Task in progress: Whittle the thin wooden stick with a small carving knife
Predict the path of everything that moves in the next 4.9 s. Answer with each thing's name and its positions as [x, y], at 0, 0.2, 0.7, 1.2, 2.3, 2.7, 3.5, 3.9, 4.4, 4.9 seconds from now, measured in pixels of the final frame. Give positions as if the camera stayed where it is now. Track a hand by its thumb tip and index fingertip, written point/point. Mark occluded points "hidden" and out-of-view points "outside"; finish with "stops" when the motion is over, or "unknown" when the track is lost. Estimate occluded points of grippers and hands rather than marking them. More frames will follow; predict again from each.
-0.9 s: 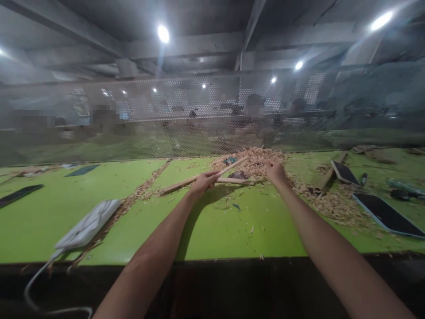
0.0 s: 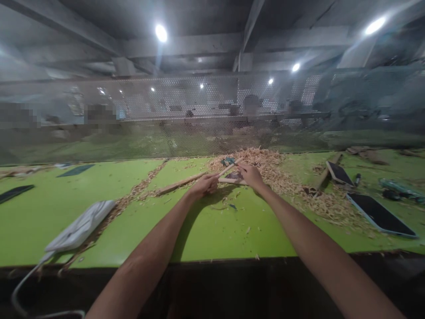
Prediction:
small carving knife: [238, 165] [237, 164] [244, 166] [249, 165] [246, 167] [234, 166] [234, 168] [236, 169] [244, 164] [263, 166]
left hand: [224, 175]/[221, 179] [224, 176]/[223, 179] [225, 179]/[224, 181] [221, 171]/[216, 180] [223, 178]/[218, 185] [219, 174]/[212, 181] [223, 177]/[221, 184] [224, 178]/[224, 184] [221, 179]/[224, 185] [223, 174]/[218, 182]
right hand: [236, 168]/[232, 165] [239, 168]/[234, 166] [247, 167]/[242, 166] [240, 163]/[236, 160] [242, 165]/[241, 166] [231, 166]/[228, 168] [234, 170]/[231, 170] [238, 169]/[234, 170] [242, 166]/[241, 169] [252, 160]/[250, 165]

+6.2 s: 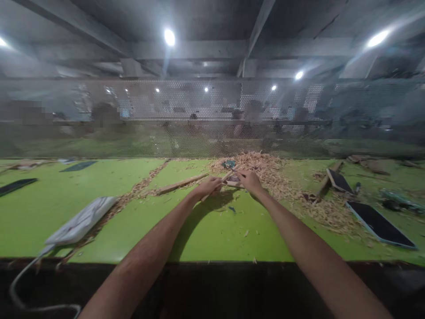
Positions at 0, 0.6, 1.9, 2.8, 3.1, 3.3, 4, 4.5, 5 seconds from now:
small carving knife: [236, 172] [241, 172] [238, 172] [238, 172] [245, 173] [261, 170] [231, 175] [241, 171] [231, 174]
right hand: [234, 173]/[232, 172] [241, 172]/[237, 171] [236, 171]/[233, 171] [237, 174]/[234, 173] [244, 173]/[241, 172] [254, 168]/[252, 168] [231, 176]/[226, 177] [240, 173]/[237, 173] [231, 175]/[227, 176]

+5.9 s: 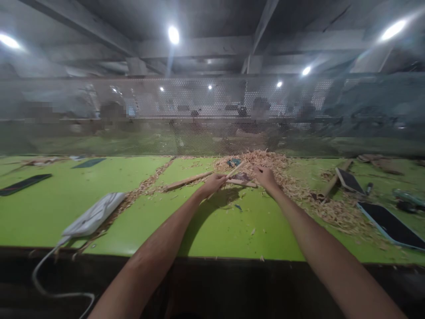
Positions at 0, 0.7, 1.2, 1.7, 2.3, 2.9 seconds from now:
small carving knife: [258, 169] [238, 173] [239, 173] [245, 171] [238, 173] [230, 175]
right hand: [249, 166]/[247, 167] [235, 176]/[232, 175] [238, 176]/[235, 176] [245, 173]/[242, 173] unknown

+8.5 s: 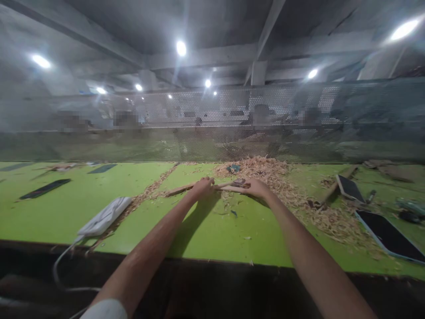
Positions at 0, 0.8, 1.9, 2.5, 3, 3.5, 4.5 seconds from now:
thin pale wooden stick: [219, 186] [212, 180] [211, 179] [212, 180] [208, 180] [216, 184] [216, 180]
small carving knife: [243, 183] [250, 176] [254, 176] [250, 177] [244, 178] [224, 177] [218, 180]
short flat wooden stick: [234, 189] [238, 181] [239, 175] [237, 183] [225, 190] stops
left hand: [213, 188]/[215, 188] [213, 184]/[209, 189] [210, 188]/[206, 191] [217, 185]/[210, 189] [213, 181]/[212, 181] [222, 184]/[218, 186] [227, 179]/[217, 189]
right hand: [241, 192]/[243, 193] [252, 184]/[251, 180] [256, 181]/[250, 178] [252, 182]/[250, 178] [240, 180]/[244, 188] [224, 182]/[222, 184] [222, 182]/[220, 186]

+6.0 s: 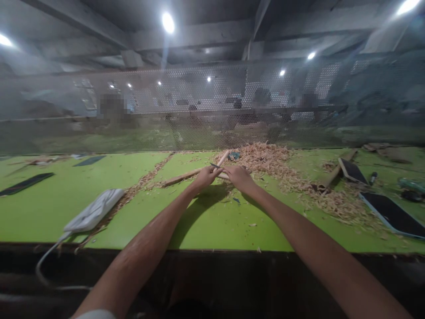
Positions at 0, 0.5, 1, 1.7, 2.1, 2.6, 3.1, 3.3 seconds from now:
left hand: [227, 168]/[218, 176] [228, 166]/[219, 177] [228, 163]/[212, 173] [228, 167]/[213, 175] [229, 167]/[211, 175] [228, 165]/[213, 175] [228, 165]/[212, 174] [227, 167]/[210, 175]

